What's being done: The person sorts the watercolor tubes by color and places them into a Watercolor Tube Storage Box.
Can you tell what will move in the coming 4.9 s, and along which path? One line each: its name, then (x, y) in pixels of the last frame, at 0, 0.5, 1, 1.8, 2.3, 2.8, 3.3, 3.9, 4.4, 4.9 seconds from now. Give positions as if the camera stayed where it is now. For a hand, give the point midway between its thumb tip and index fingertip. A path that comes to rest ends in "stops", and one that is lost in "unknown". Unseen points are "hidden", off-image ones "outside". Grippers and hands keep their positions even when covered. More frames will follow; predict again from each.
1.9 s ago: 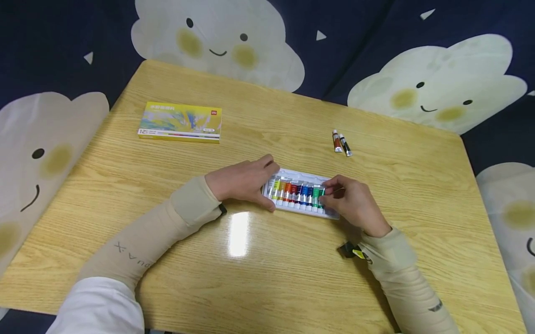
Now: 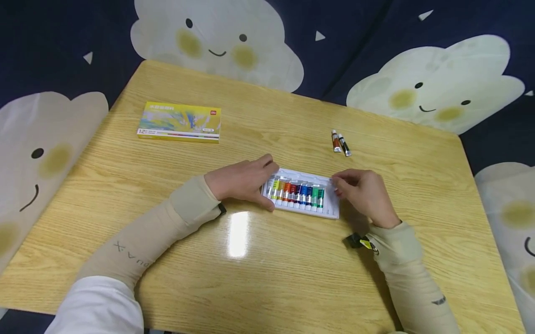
right hand: (335, 180) (341, 166) (340, 155) (345, 144) (336, 145) (334, 145) (339, 140) (331, 147) (326, 146) (326, 136)

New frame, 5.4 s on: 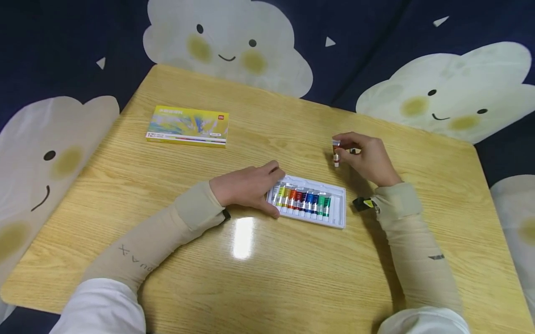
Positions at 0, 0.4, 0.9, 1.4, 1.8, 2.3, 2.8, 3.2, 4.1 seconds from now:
brown watercolor tube: (336, 153) (338, 159) (340, 169) (341, 184) (337, 196) (335, 204) stops
right hand: (337, 145) (339, 151) (341, 160) (343, 175) (341, 188) (338, 196) stops

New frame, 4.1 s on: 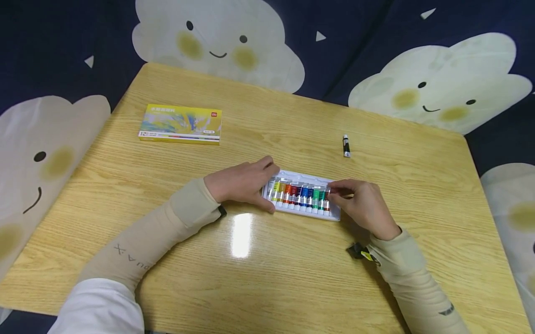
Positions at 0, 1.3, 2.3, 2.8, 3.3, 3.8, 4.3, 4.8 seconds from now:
right hand: (331, 191) (336, 187) (350, 167) (356, 153) (355, 144) (356, 144) (353, 144) (349, 143)

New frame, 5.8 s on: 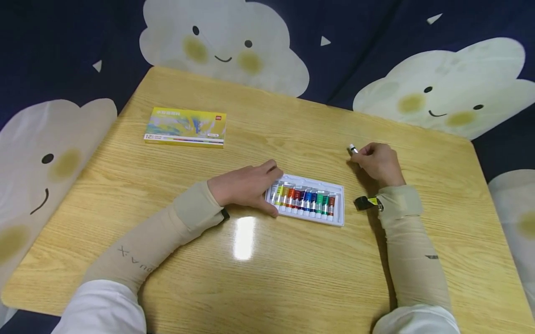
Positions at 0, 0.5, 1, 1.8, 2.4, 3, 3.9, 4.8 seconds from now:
black watercolor tube: (354, 151) (358, 147) (356, 148) (360, 146) (360, 157) (351, 176) (341, 199) (338, 206)
right hand: (357, 159) (359, 145) (356, 148) (357, 143) (362, 149) (352, 168) (341, 187) (341, 196)

